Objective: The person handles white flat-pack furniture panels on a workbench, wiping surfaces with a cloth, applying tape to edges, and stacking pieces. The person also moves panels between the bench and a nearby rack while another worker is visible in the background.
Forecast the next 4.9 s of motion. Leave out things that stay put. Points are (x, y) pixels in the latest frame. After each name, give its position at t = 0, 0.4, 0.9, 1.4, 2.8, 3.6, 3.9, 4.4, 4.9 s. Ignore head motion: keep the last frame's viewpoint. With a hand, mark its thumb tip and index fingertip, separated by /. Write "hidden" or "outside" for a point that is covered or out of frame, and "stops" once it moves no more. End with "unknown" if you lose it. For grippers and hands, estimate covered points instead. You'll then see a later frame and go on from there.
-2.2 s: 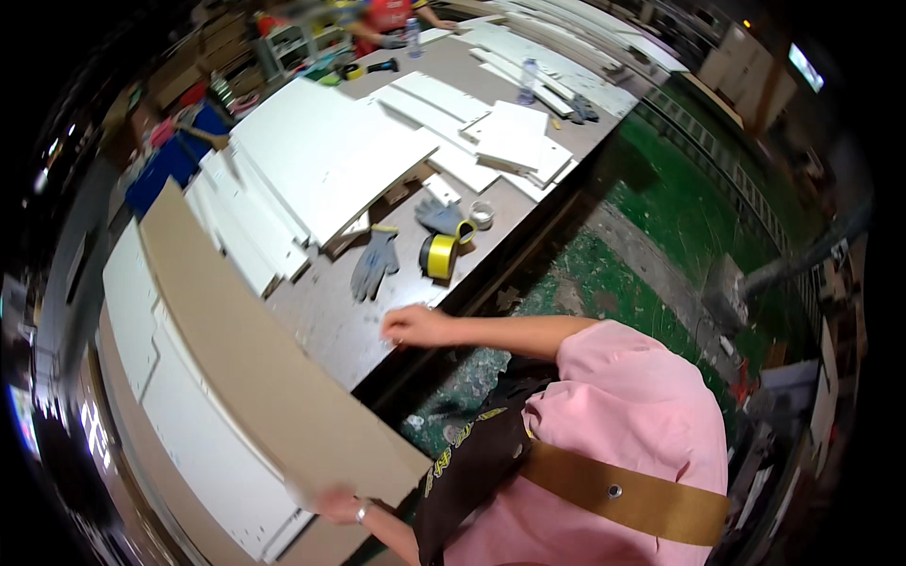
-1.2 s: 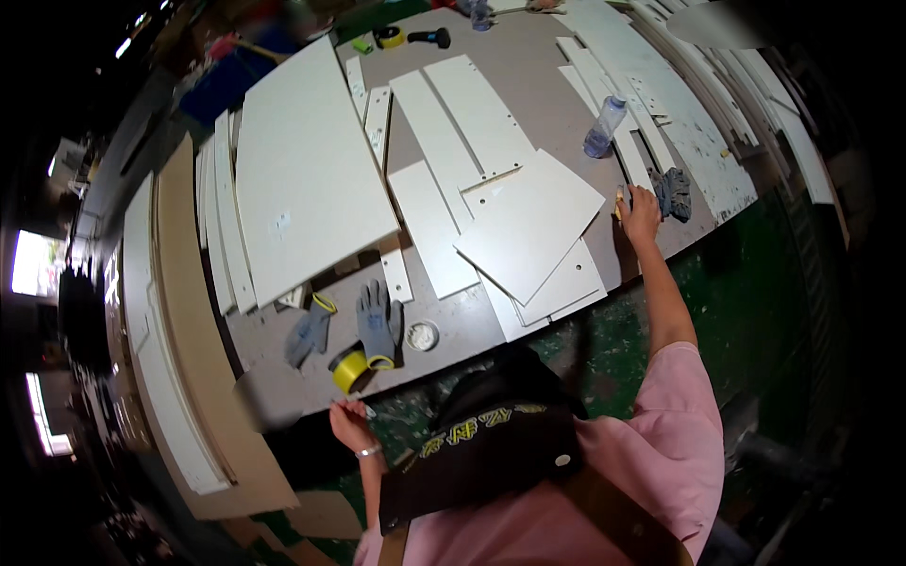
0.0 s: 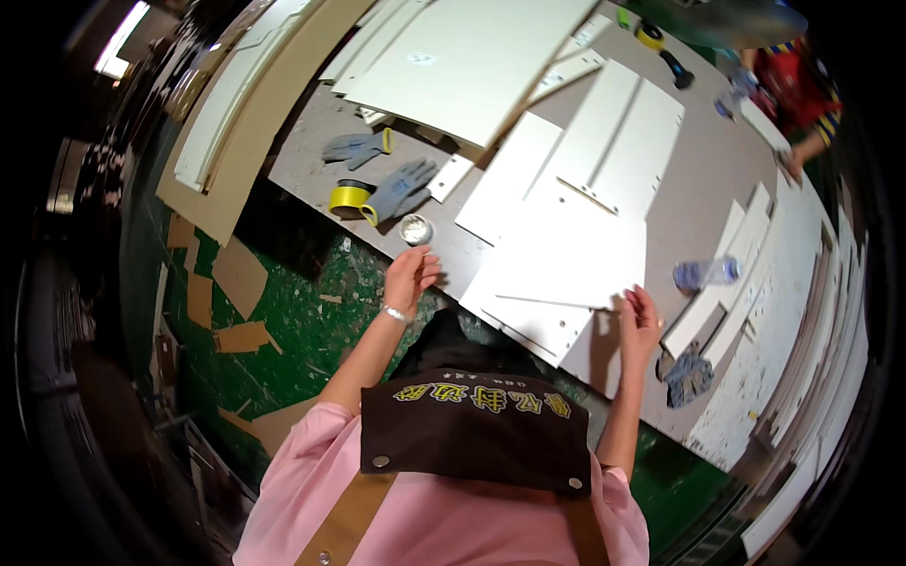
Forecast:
large white panel: (467, 54) (474, 45) (436, 36) (402, 37) (417, 42) (395, 28) stops
grooved white panel: hidden hidden (500, 65) (500, 65) (503, 147) (503, 167) (497, 132) (490, 67) (461, 62)
left hand: (419, 251)/(428, 250) (437, 154)/(443, 160) (368, 95)/(381, 102) (321, 81)/(329, 87) (358, 110)/(365, 122) (373, 145)/(378, 139) (369, 187)/(378, 180) (349, 208)/(360, 203) (348, 211)/(359, 207)
right hand: (624, 301)/(634, 288) (503, 135)/(511, 143) (386, 119)/(398, 125) (425, 135)/(426, 136) (534, 226)/(531, 236) (515, 254)/(518, 254) (494, 203)/(497, 206) (425, 115)/(454, 109) (390, 92)/(424, 80)

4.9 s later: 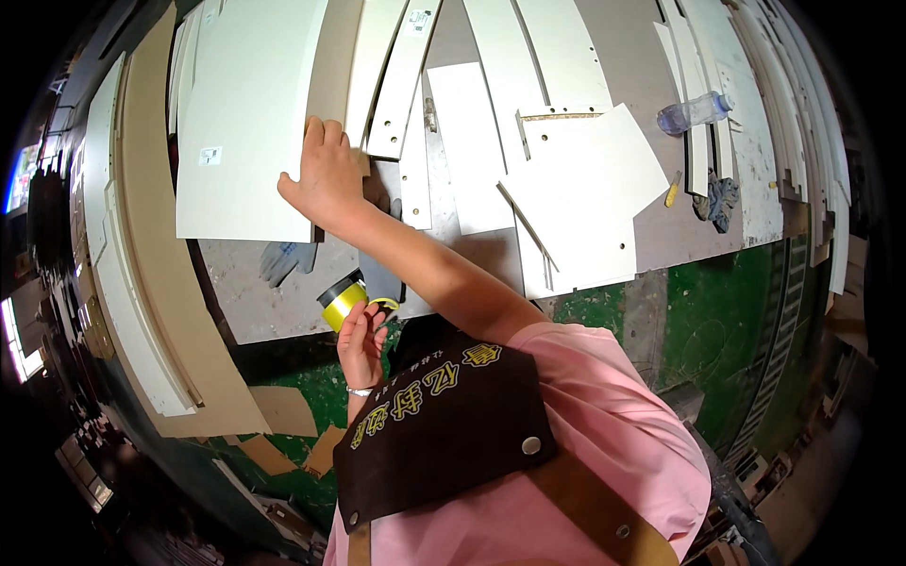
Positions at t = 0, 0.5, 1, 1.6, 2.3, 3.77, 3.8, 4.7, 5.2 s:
grooved white panel: (334, 78) (352, 81) (396, 59) (376, 92) stops
small white rectangular panel: (583, 184) (583, 184) (583, 184) (583, 184) (583, 184) (555, 173) (557, 172) (576, 173) (574, 177)
blue-gray wiping cloth: (716, 202) (716, 202) (716, 202) (716, 202) (716, 202) (724, 177) (717, 183) (552, 170) (596, 172)
narrow white board: (691, 102) (691, 102) (691, 102) (699, 81) (695, 129) stops
narrow white board: (716, 96) (716, 96) (716, 96) (716, 96) (722, 90) hidden hidden (770, 146) (770, 146)
left hand: (360, 318)/(361, 302) (372, 309)/(376, 293) (432, 299)/(429, 281) (542, 265)/(537, 255) (528, 283)/(527, 268) (481, 236)/(465, 233) (486, 224)/(469, 221) (503, 220)/(496, 220) (506, 219)/(500, 222)
right hand: (291, 175)/(316, 130) (336, 167)/(357, 131) (402, 165)/(395, 136) (684, 159)/(695, 140) (709, 143)/(726, 132) (701, 177)/(708, 165) (704, 180)/(714, 168) (578, 198)/(558, 182) (609, 201)/(595, 185)

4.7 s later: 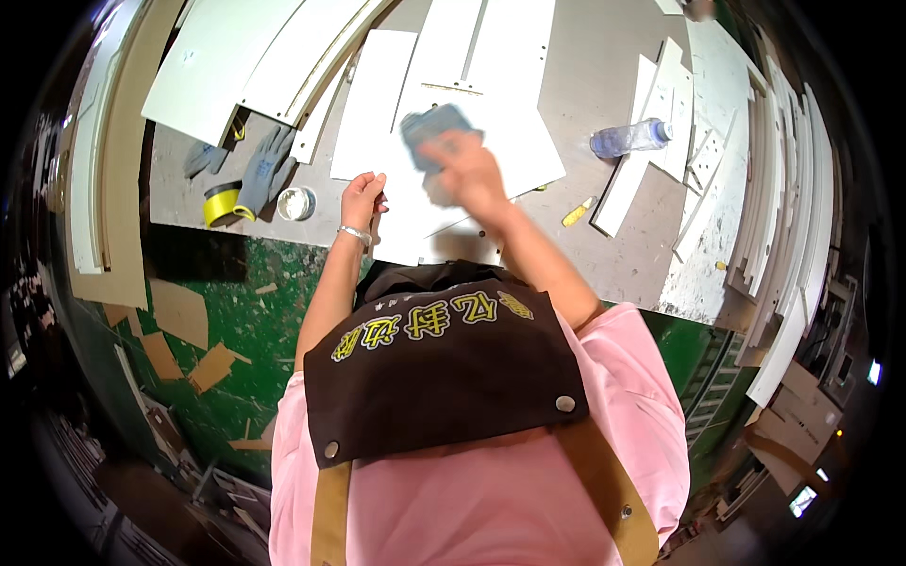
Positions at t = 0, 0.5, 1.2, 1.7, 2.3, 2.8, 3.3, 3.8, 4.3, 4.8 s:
small white rectangular panel: (478, 158) (475, 161) (459, 156) (483, 136) (439, 179) (410, 175) (269, 175) (116, 274) (52, 241) (82, 162)
blue-gray wiping cloth: (436, 139) (487, 157) (550, 130) (617, 92) (393, 161) (562, 94) (569, 100) stops
left hand: (384, 175)/(382, 176) (387, 175)/(385, 178) (438, 245)/(435, 188) (401, 195)/(399, 168) (360, 199)/(382, 202) (331, 235)/(347, 224) (210, 272)/(222, 246) (119, 334)/(116, 317) (52, 269)/(56, 262) (71, 196)/(80, 195)
right hand: (449, 171)/(431, 148) (485, 186)/(473, 164) (557, 131)/(567, 116) (640, 106)/(627, 88) (434, 176)/(417, 156) (541, 101)/(549, 81) (276, 219)/(292, 179) (138, 293)/(142, 279) (131, 259)/(134, 250) (129, 270)/(134, 259)

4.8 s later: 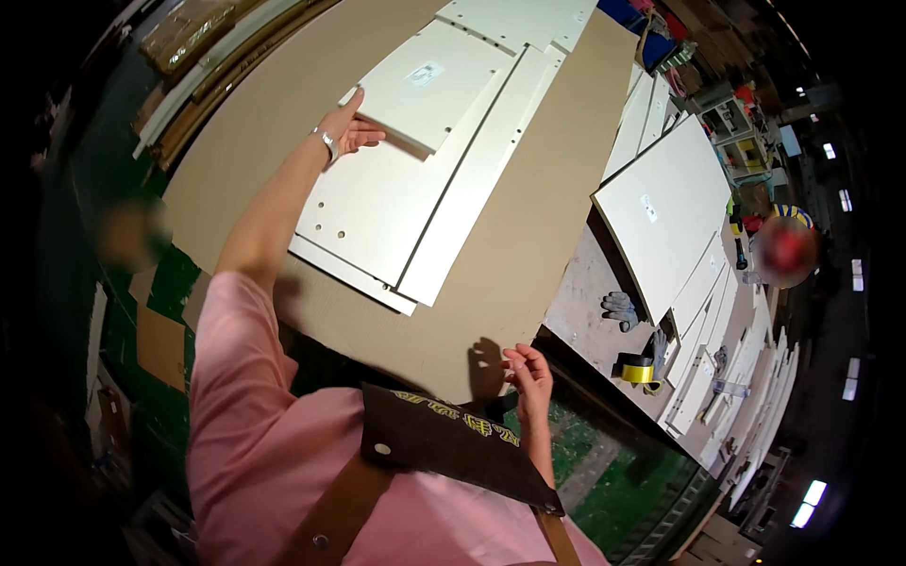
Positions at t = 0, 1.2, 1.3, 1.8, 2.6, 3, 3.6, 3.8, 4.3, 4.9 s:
small white rectangular panel: (428, 85) (446, 81) (454, 81) (547, 142) (547, 142) (547, 142) hidden hidden hidden hidden
blue-gray wiping cloth: (719, 359) (719, 359) (719, 359) (719, 359) (719, 359) (719, 359) (719, 359) (714, 355) (686, 384) (671, 414)
left hand: (367, 97)/(373, 116) (398, 114)/(401, 89) (395, 112)/(397, 87) (505, 243)/(513, 211) (652, 424)/(663, 404) (655, 418)/(661, 392) (652, 419)/(660, 394) stops
right hand: (518, 360)/(520, 347) (454, 375)/(457, 366) (453, 379)/(455, 370) (498, 428)/(501, 418) (616, 476)/(616, 470) (648, 451)/(648, 446) (707, 387)/(710, 382) (707, 358)/(714, 352) (681, 402)/(685, 395) (683, 429)/(684, 422)

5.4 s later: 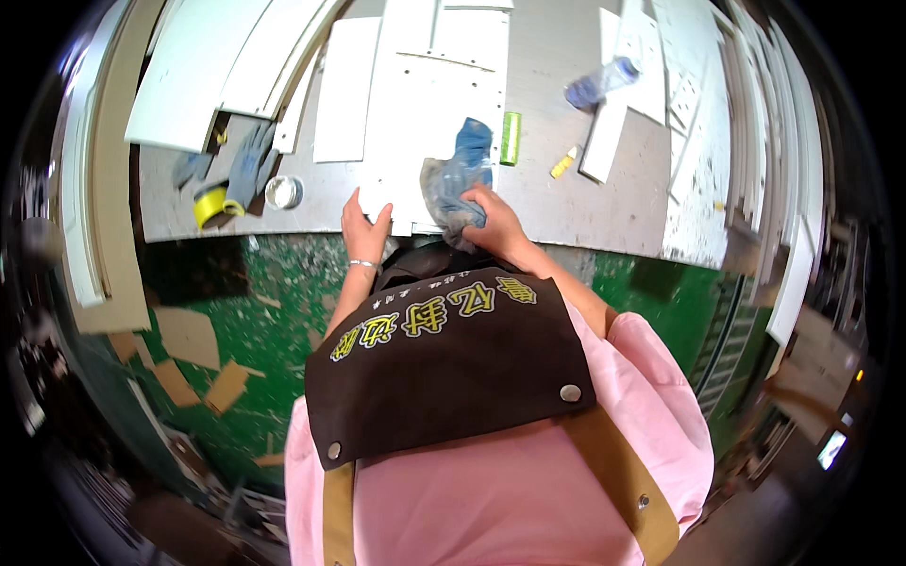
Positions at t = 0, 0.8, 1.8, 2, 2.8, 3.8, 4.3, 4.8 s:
small white rectangular panel: (442, 144) (417, 147) (426, 151) (426, 153) (427, 172) (426, 180) (434, 162) (434, 174)
blue-gray wiping cloth: (457, 184) (650, 176) stops
yellow utility knife: (565, 163) (556, 148) (482, 83) (472, 86) (473, 226) (366, 233) (526, 207) (546, 184)
left hand: (385, 209)/(363, 192) (345, 207)/(350, 204) (347, 210)/(348, 207) (347, 210)/(348, 208) (371, 214)/(365, 220) (379, 189)/(368, 190) (362, 155)/(360, 135) (340, 195)/(352, 177)
right hand: (474, 225)/(473, 195) (548, 160)/(560, 167) (497, 92)/(487, 80) (485, 95)/(474, 84) (481, 240)/(474, 225) (381, 252)/(375, 234) (519, 218)/(523, 210) (539, 197)/(545, 180)

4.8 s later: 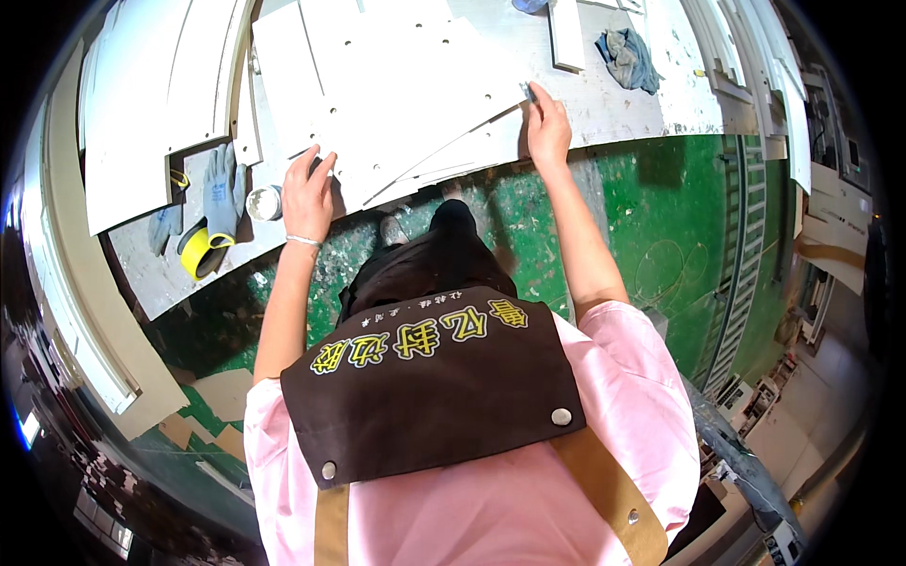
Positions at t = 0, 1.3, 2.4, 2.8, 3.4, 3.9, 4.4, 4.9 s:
small white rectangular panel: (418, 116) (394, 113) (387, 147) (385, 120) (379, 135) (383, 121) (387, 112) (419, 98)
blue-gray wiping cloth: (628, 59) (628, 59) (614, 62) (370, 167) outside outside stops
yellow utility knife: (531, 96) (535, 165) hidden hidden hidden (428, 24) (436, 189) (515, 127)
left hand: (325, 178)/(331, 154) (346, 174)/(368, 150) (333, 217)/(354, 203) (341, 207)/(352, 195) (334, 207)/(340, 200) (324, 206)/(330, 203) (340, 205)/(347, 202) (427, 179)/(437, 193)
right hand: (531, 110)/(530, 91) (532, 174)/(537, 159) (612, 59)/(626, 52) (391, 215)/(360, 201) outside (444, 32)/(429, 23) (461, 192)/(438, 186) (523, 142)/(518, 121)

